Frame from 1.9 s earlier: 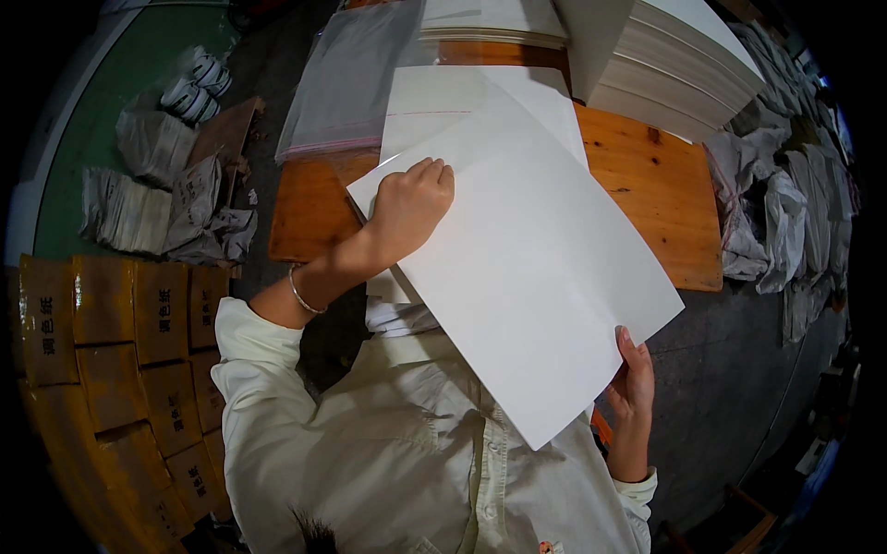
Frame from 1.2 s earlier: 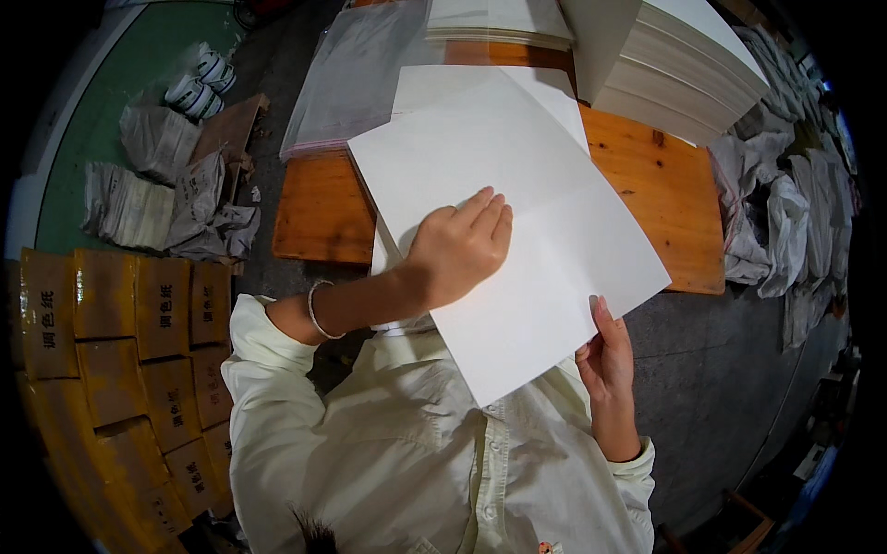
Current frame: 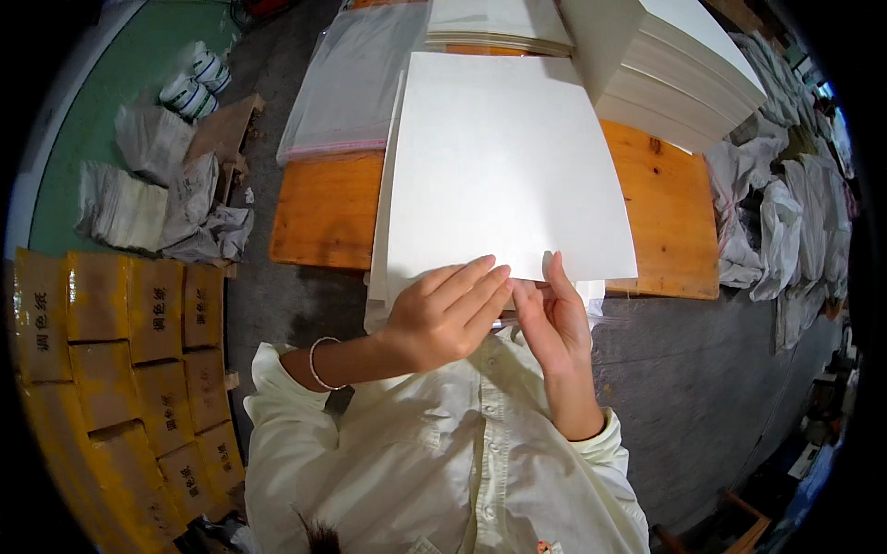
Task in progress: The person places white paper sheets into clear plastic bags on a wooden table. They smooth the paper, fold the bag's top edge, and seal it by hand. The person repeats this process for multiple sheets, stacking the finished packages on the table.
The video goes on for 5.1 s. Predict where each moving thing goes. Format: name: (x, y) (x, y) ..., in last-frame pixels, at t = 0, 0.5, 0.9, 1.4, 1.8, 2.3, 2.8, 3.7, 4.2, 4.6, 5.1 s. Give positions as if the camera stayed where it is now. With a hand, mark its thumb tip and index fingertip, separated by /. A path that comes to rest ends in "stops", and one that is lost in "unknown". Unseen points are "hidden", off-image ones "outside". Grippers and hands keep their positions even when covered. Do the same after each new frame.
clear plastic bag: (506, 166) (506, 161) (505, 171) (500, 171) (502, 175) (506, 177) (509, 187) (508, 182) (507, 182) stops
left hand: (491, 299)/(502, 280) (426, 299)/(427, 291) (410, 315)/(419, 323) (412, 323)/(422, 320) (414, 332)/(418, 325) (415, 312)/(426, 323) (415, 310)/(423, 325) (413, 315)/(424, 335) (411, 313)/(424, 332) (411, 311)/(423, 330) (402, 304)/(413, 321)
right hand: (563, 255)/(536, 245) (545, 299)/(514, 288) (445, 316)/(440, 298) (428, 321)/(423, 305) (429, 326)/(428, 316) (431, 333)/(425, 319) (433, 338)/(429, 320) (428, 332)/(431, 320) (430, 332)/(426, 317) (431, 345)/(430, 337) (418, 333)/(420, 317)

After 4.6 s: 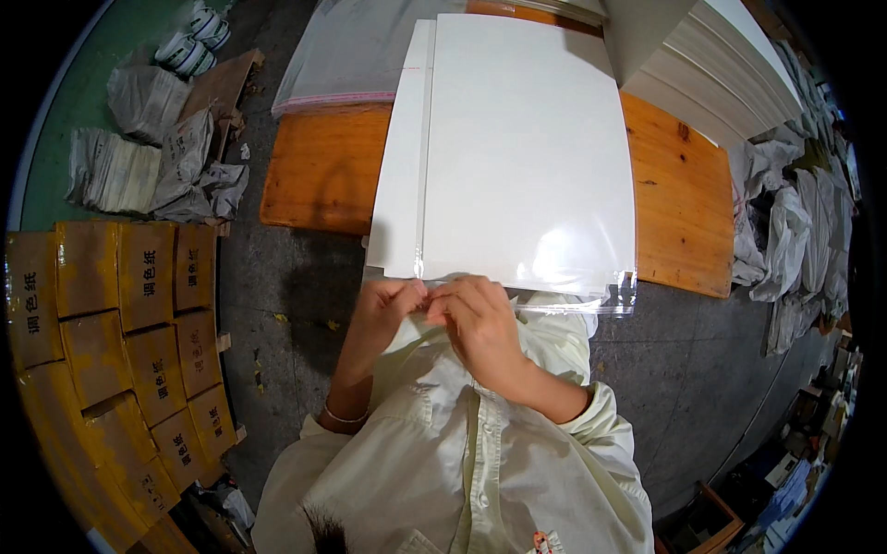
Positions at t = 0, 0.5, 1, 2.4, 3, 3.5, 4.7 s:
left hand: (414, 282)/(426, 304) (404, 275)/(415, 293) (402, 281)/(416, 300) (382, 283)/(380, 227) (405, 270)/(414, 259) (403, 274)/(403, 260) (402, 233)/(397, 227)
right hand: (435, 322)/(435, 314) (423, 310)/(426, 293) (423, 296)/(419, 289) (631, 305)/(637, 289) (609, 299)/(611, 292) (615, 302)/(616, 297) (620, 265)/(621, 262)

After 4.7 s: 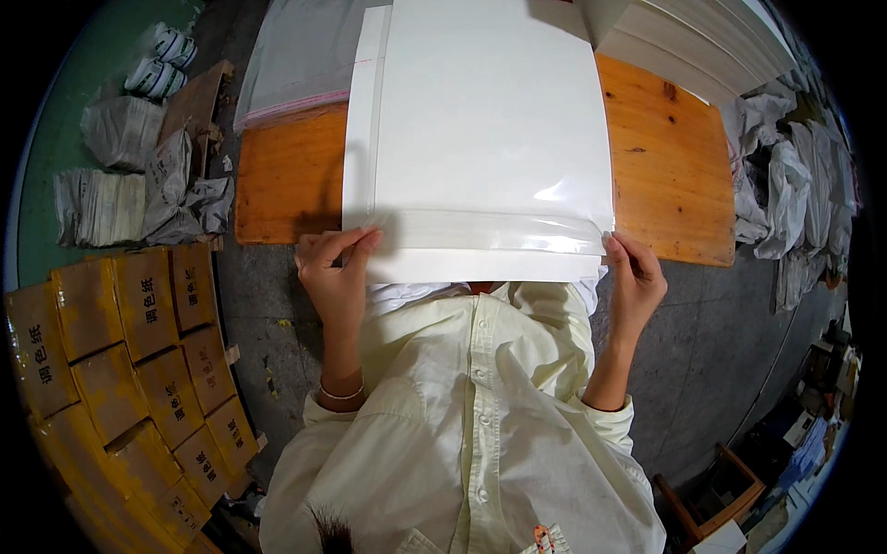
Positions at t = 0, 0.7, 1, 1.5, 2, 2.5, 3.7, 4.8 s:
thin bundle of white paper sheets: (492, 114) (493, 111) (494, 110) (496, 113) (493, 114) (492, 108) (533, 64) outside
clear plastic bag: (492, 116) (493, 111) (494, 110) (496, 113) (493, 114) (492, 108) (533, 64) outside
clear plastic bag: (305, 50) (305, 50) (305, 50) (305, 50) (305, 50) (305, 50) (306, 22) (322, 24)
left hand: (375, 236)/(369, 230) (381, 229)/(350, 212) (391, 242)/(398, 222) (517, 268)/(525, 219) (443, 255)/(405, 185) (459, 249)/(449, 192) (316, 74)/(327, 46) (308, 146)/(312, 115)
right hand: (613, 242)/(614, 238) (611, 235)/(634, 217) (600, 239)/(607, 219) (551, 259)/(548, 218) (570, 249)/(606, 203) (529, 249)/(557, 194) (709, 216)/(687, 195) outside

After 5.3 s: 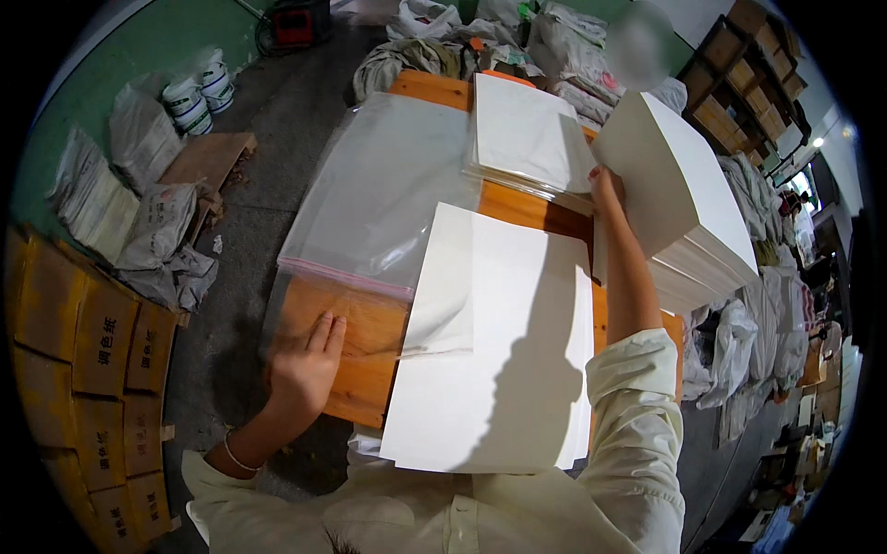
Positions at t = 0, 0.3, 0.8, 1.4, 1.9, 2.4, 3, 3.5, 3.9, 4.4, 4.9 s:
clear plastic bag: (377, 229) (376, 227) (385, 209) (392, 207) (415, 177) (401, 196) stops
left hand: (322, 350)/(336, 318) (319, 347)/(334, 319) (326, 342)/(350, 324) (335, 333)/(364, 314) (343, 240)/(368, 230) (411, 342)/(423, 316) (508, 467)/(528, 431) (493, 435)/(486, 434) (504, 461)/(530, 446) (510, 468)/(529, 445) (506, 451)/(513, 447)
right hand: (595, 175)/(592, 180) (597, 182)/(598, 185) (515, 183)/(527, 163) (416, 231)/(432, 233) (496, 179)/(502, 185) (563, 441)/(565, 418) (588, 461)/(579, 455) (557, 459)/(543, 461) (552, 463)/(541, 460) (566, 462)/(572, 420) (548, 461)/(587, 402)

